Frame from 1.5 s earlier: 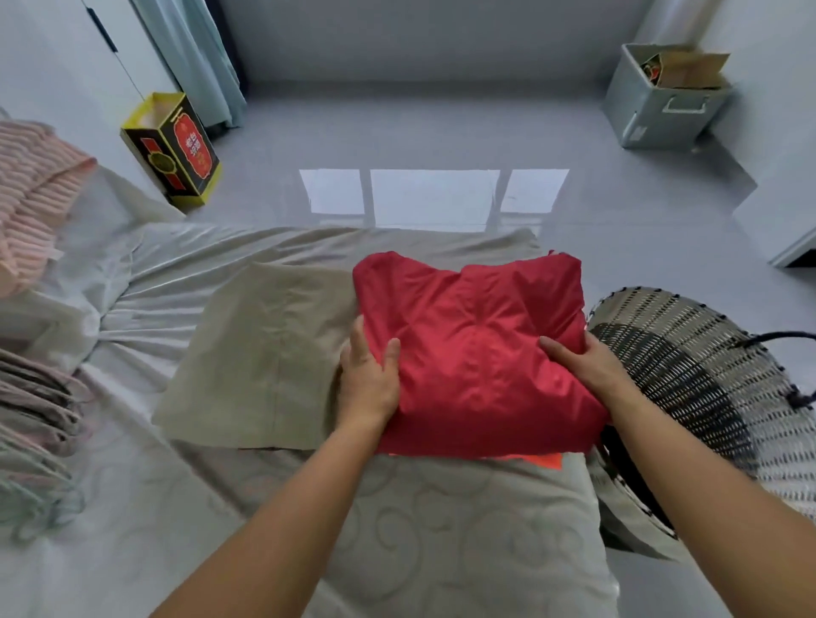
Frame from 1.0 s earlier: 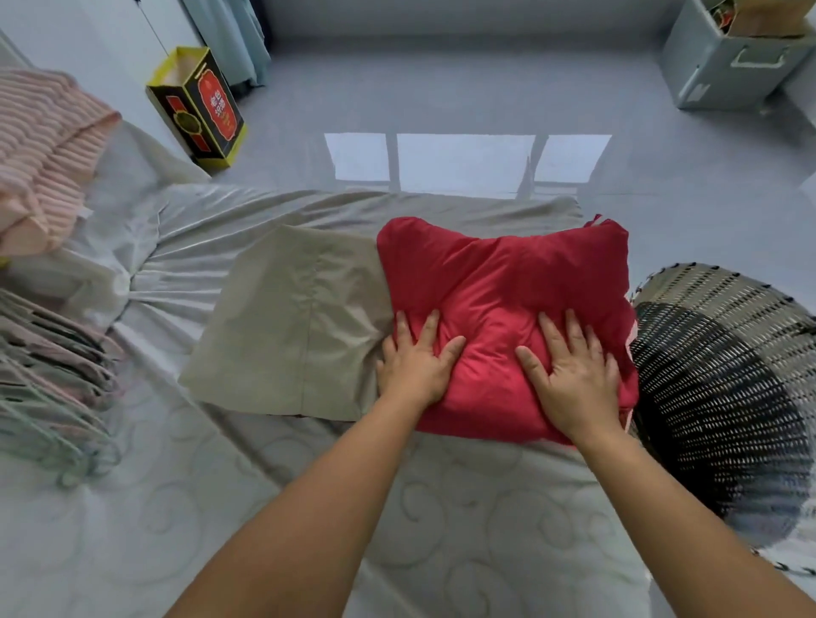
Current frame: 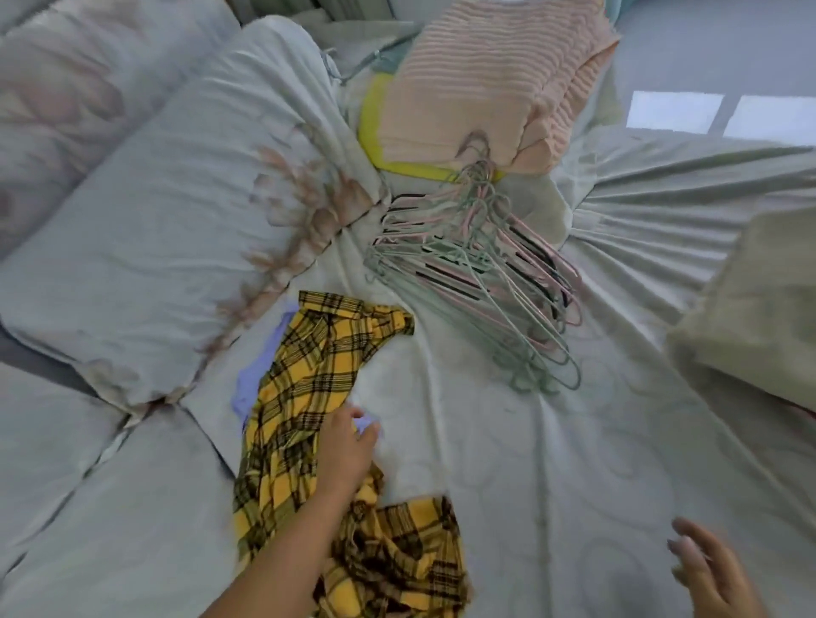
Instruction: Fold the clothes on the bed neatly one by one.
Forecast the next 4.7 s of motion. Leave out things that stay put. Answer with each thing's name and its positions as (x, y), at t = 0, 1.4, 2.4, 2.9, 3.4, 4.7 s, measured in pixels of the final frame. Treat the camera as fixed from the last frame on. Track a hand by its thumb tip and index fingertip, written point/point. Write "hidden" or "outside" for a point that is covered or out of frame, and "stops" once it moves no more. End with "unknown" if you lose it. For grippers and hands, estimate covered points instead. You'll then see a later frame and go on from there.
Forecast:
yellow and black plaid shirt: (312, 465) (348, 479) hidden hidden hidden hidden
left hand: (373, 418)/(360, 410) (473, 429)/(478, 419) unknown
right hand: (651, 529)/(653, 517) (438, 486)/(444, 448) unknown

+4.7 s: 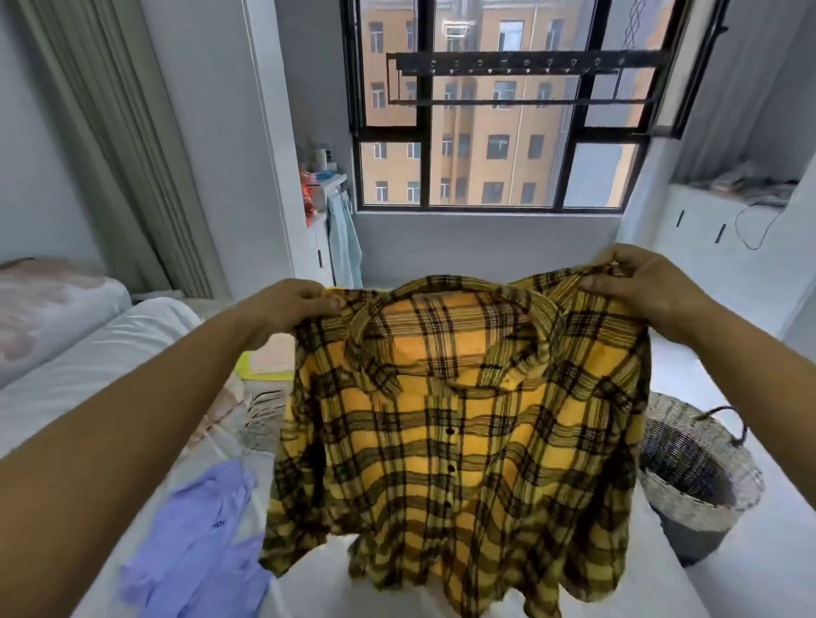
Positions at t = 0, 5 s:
yellow and black plaid shirt: (453, 446) (418, 500)
left hand: (346, 307)/(335, 319) (332, 426)/(321, 433)

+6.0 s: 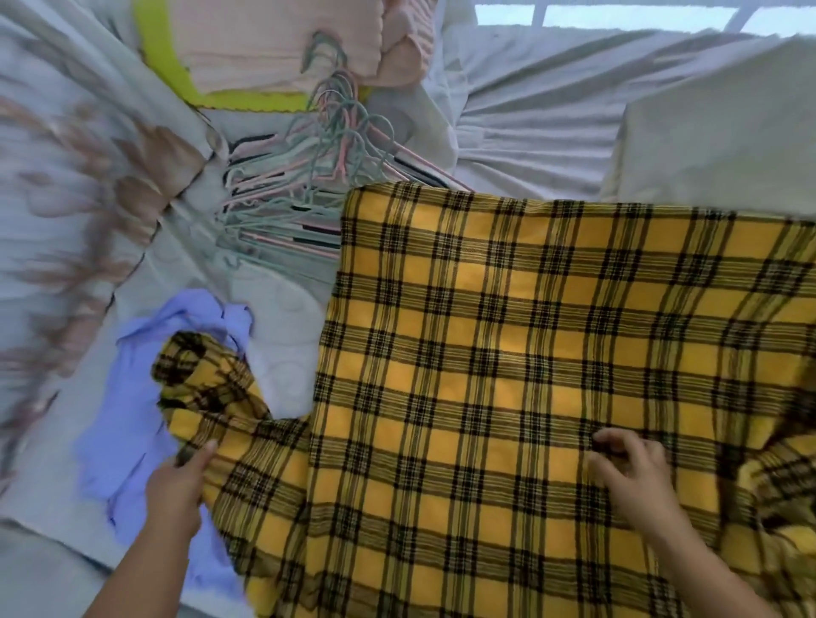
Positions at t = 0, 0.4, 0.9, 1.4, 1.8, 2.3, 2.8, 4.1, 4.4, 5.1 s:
yellow and black plaid shirt: (523, 420) (570, 457) (598, 482) (608, 484) (596, 438) (629, 442) (614, 512) (605, 489) (592, 490) (699, 591)
left hand: (218, 441)/(211, 460) (483, 525)/(477, 510) outside/(397, 582) (448, 531)/(439, 512) (435, 263)/(407, 259) (545, 281)/(538, 248) outside/(426, 596) outside outside/(337, 614) (596, 552)/(631, 558)
right hand: (585, 451)/(590, 435) (620, 451)/(587, 455) (636, 504)/(630, 476) (668, 543)/(697, 520) (692, 603)/(654, 559) (655, 574)/(654, 548) (763, 613)/(738, 609) (525, 516)/(520, 458) (586, 525)/(590, 476) outside/(736, 612)

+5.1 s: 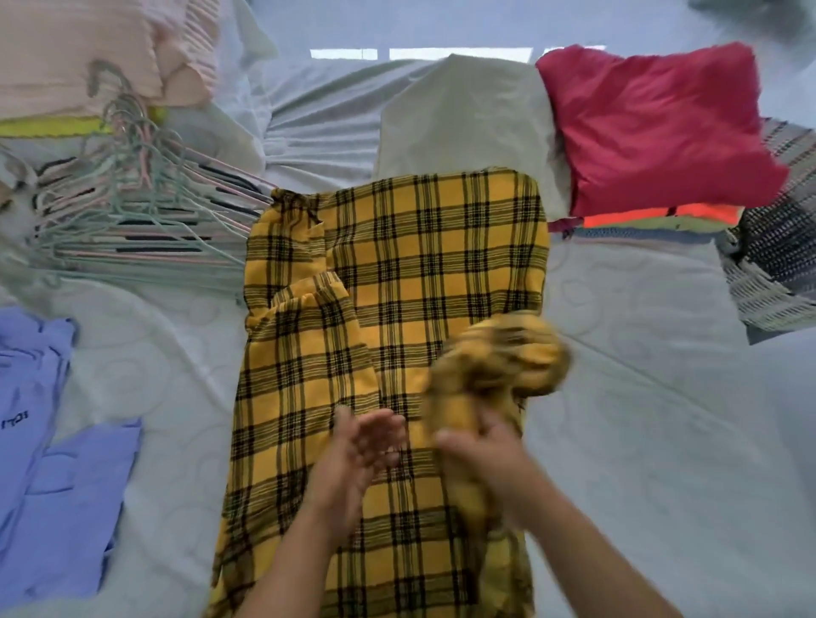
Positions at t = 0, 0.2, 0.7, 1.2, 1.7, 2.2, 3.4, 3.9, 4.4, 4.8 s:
yellow and black plaid shirt: (395, 401) (382, 394) (376, 373) (344, 377) (343, 400) (351, 416) (353, 427) (352, 441) (347, 427) (346, 369)
left hand: (348, 408)/(393, 418) (237, 420)/(306, 415) (254, 398)/(265, 389) unknown
right hand: (422, 434)/(422, 409) (374, 459)/(368, 456) (507, 213)/(514, 219) (337, 227)/(344, 222) (263, 481)/(239, 475) (378, 465)/(370, 445) (430, 552)/(432, 565) (441, 587)/(445, 583) (444, 451)/(467, 432) (410, 265)/(444, 255)

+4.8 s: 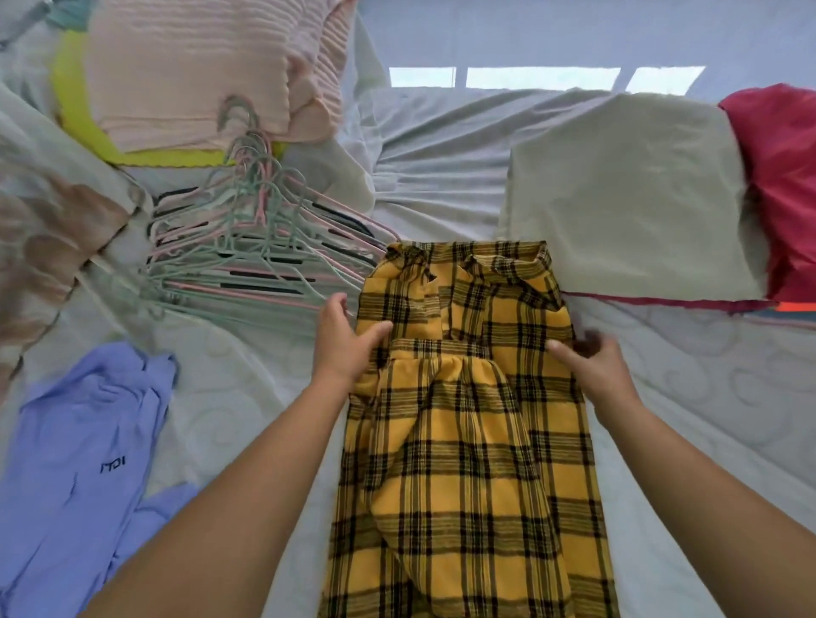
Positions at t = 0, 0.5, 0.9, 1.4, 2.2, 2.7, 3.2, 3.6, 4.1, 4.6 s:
yellow and black plaid shirt: (465, 459) (467, 439) (471, 560) (476, 606) (470, 582) (471, 539) (468, 569) (476, 607) (474, 444) (474, 442)
left hand: (388, 318)/(346, 293) (375, 285)/(378, 282) (339, 524)/(361, 512) (448, 602)/(452, 556) (408, 489)/(392, 453) (377, 378)/(370, 355) outside outside (335, 378)/(334, 369) (434, 361)/(452, 326)
right hand: (547, 339)/(582, 327) (574, 297)/(560, 295) (602, 551)/(587, 531) (514, 540)/(488, 502) (557, 494)/(560, 458) (590, 383)/(595, 371) outside outside (603, 431)/(607, 428) (575, 468)/(580, 467)

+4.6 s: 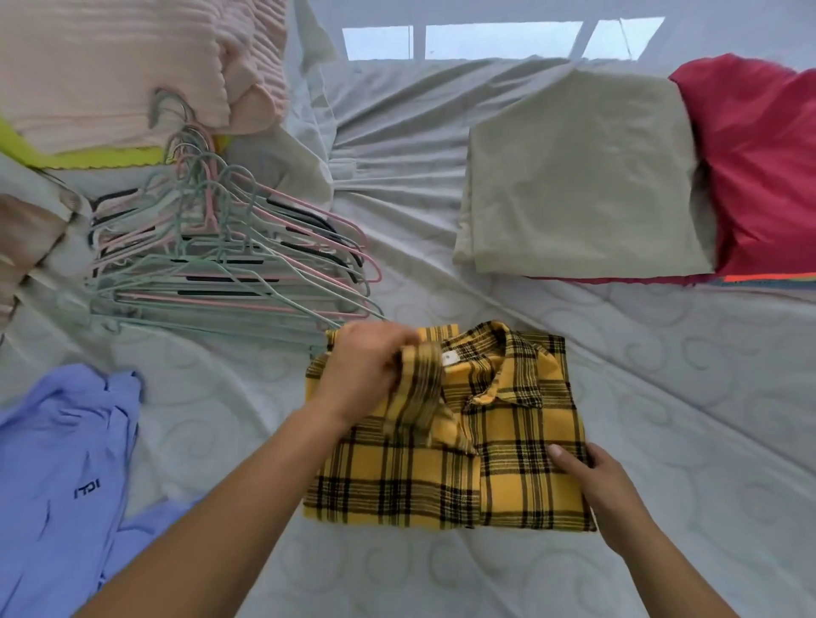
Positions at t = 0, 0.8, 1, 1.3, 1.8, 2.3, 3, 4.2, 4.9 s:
yellow and black plaid shirt: (449, 433) (526, 455) (690, 480) (777, 534) outside outside (756, 512) outside outside
left hand: (404, 360)/(419, 325) (406, 420)/(405, 414) (531, 453)/(520, 434) (642, 518)/(603, 477) (701, 459)/(680, 436) (732, 420)/(754, 402) (607, 453)/(565, 467) (794, 198)/(745, 170) (516, 375)/(515, 373)
right hand: (545, 447)/(550, 443) (620, 417)/(632, 416) (789, 442)/(796, 442) outside (792, 472)/(775, 446) (809, 402)/(815, 388) outside outside (792, 324)/(732, 306)

